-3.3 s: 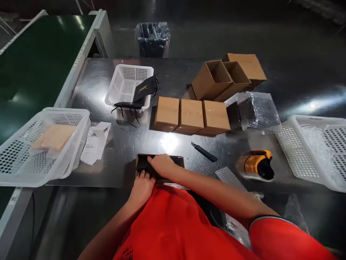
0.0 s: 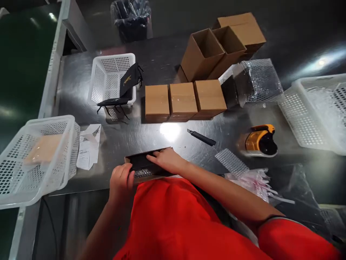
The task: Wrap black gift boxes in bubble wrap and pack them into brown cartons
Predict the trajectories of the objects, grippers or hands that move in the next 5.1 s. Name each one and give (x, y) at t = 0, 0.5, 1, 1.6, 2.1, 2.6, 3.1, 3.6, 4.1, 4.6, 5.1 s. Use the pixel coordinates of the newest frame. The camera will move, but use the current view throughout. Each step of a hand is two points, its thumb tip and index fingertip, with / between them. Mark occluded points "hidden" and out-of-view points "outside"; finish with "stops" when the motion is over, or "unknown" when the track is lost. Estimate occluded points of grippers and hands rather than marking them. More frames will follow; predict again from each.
black fabric pouch: (146, 161) (147, 165) (147, 163) (145, 165) (151, 167) (150, 164) (151, 166) (149, 170) (147, 170) (148, 170) (146, 167)
left hand: (131, 172)/(132, 168) (145, 173)/(145, 165) (146, 171)/(145, 168) (143, 177)/(143, 180) (145, 177)/(146, 164) (150, 175)/(158, 168) (149, 173)/(163, 167) (133, 172)/(137, 163) (134, 172)/(126, 158) (137, 170)/(129, 154) (140, 172)/(126, 160)
right hand: (155, 160)/(148, 156) (156, 159)/(150, 157) (154, 163)/(149, 160) (152, 166)/(146, 160) (154, 174)/(146, 166) (161, 166)/(158, 165) (163, 161)/(160, 149) (158, 162)/(161, 148) (154, 178)/(141, 179) (149, 180)/(140, 177) (150, 177)/(144, 177)

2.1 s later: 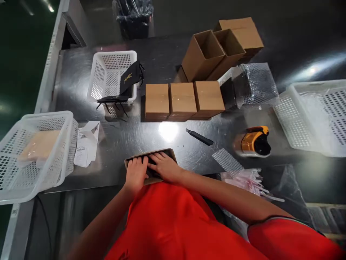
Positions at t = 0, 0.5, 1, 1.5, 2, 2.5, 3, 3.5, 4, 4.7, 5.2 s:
left hand: (144, 174)/(145, 162) (149, 172)/(157, 165) (149, 171)/(163, 164) (133, 169)/(136, 160) (133, 169)/(125, 155) (137, 167)/(129, 152) (139, 169)/(125, 157) (155, 179)/(168, 175) (156, 177)/(164, 176) (158, 178)/(171, 173) (160, 175)/(173, 172)
right hand: (153, 171)/(146, 164) (161, 164)/(157, 163) (162, 158)/(160, 147) (157, 160)/(161, 146) (153, 175)/(141, 176) (149, 178)/(139, 175) (149, 174)/(144, 175) (163, 147)/(162, 140) (163, 152)/(161, 142) (160, 162)/(160, 149) unknown

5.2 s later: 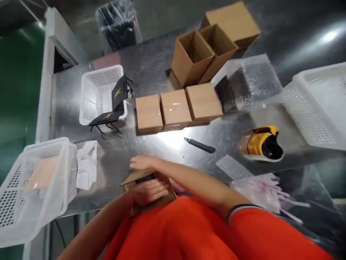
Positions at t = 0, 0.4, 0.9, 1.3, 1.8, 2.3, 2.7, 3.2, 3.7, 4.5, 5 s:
yellow tape dispenser: (262, 144) (262, 144) (262, 144) (262, 144) (262, 144) (262, 144) (262, 144) (262, 144) (262, 144) (273, 144) (191, 200)
left hand: (158, 196)/(171, 192) (159, 196)/(167, 195) (160, 202)/(162, 201) (154, 188)/(145, 179) (156, 196)/(144, 175) (149, 188)/(145, 176) (148, 188)/(144, 175) (152, 200)/(149, 176) (157, 194)/(146, 175) stops

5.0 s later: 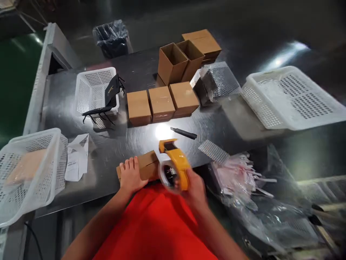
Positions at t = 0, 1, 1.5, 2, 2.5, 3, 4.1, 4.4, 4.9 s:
brown cardboard carton: (139, 170) (141, 168) (142, 167) (141, 165) (127, 167) (126, 171) (141, 168) (144, 167) (138, 169)
yellow tape dispenser: (175, 166) (139, 165) (137, 164) (140, 169) (139, 172) (136, 173) (130, 172) (131, 171) (128, 169)
right hand: (187, 167)/(179, 173) (147, 164)/(152, 171) (143, 160)/(154, 164) (144, 162)/(157, 164) (142, 165)/(154, 164) (137, 168)/(152, 164) (130, 164)/(147, 163) (130, 164)/(147, 163) (127, 166)/(140, 168)

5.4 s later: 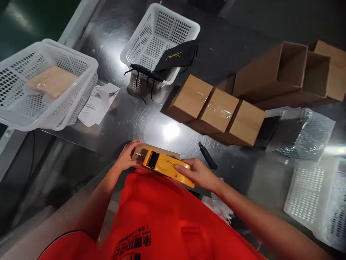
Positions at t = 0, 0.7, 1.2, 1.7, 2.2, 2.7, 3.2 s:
yellow tape dispenser: (168, 168) (177, 172) (195, 176) (195, 176) (194, 176) (194, 176) (181, 197)
left hand: (142, 163)/(142, 144) (152, 142)/(151, 144) (152, 141)/(147, 146) (157, 143)/(152, 146) (167, 176)/(171, 150) (160, 175)/(163, 151) (149, 175)/(166, 158)
right hand: (172, 167)/(180, 175) (183, 171)/(188, 178) (198, 174)/(206, 182) (202, 176)/(208, 182) (201, 178)/(203, 182) (200, 178)/(205, 183) (187, 199)/(189, 207)

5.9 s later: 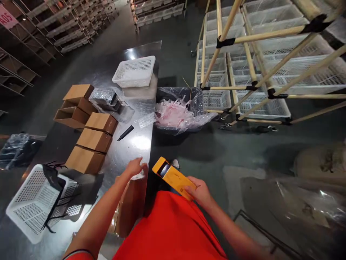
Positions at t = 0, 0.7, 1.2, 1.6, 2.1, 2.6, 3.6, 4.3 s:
brown cardboard carton: (130, 202) (117, 209) (124, 205) (124, 205) (121, 210) (122, 210) (106, 195) (90, 192)
yellow tape dispenser: (174, 178) (136, 212) (139, 214) (137, 211) (135, 212) (173, 224) (128, 201) (95, 192)
left hand: (148, 165)/(145, 165) (110, 194)/(111, 199) (106, 190)/(105, 196) (117, 189)/(118, 192) (127, 214)/(107, 206) (131, 209)/(107, 202) (120, 210)/(100, 193) (90, 197)/(89, 182)
right hand: (181, 186)/(183, 189) (142, 217)/(155, 217) (140, 216)/(153, 217) (141, 215)/(152, 214) (138, 214)/(149, 213) (179, 229)/(191, 231) (131, 203)/(140, 205) (95, 192)/(104, 194)

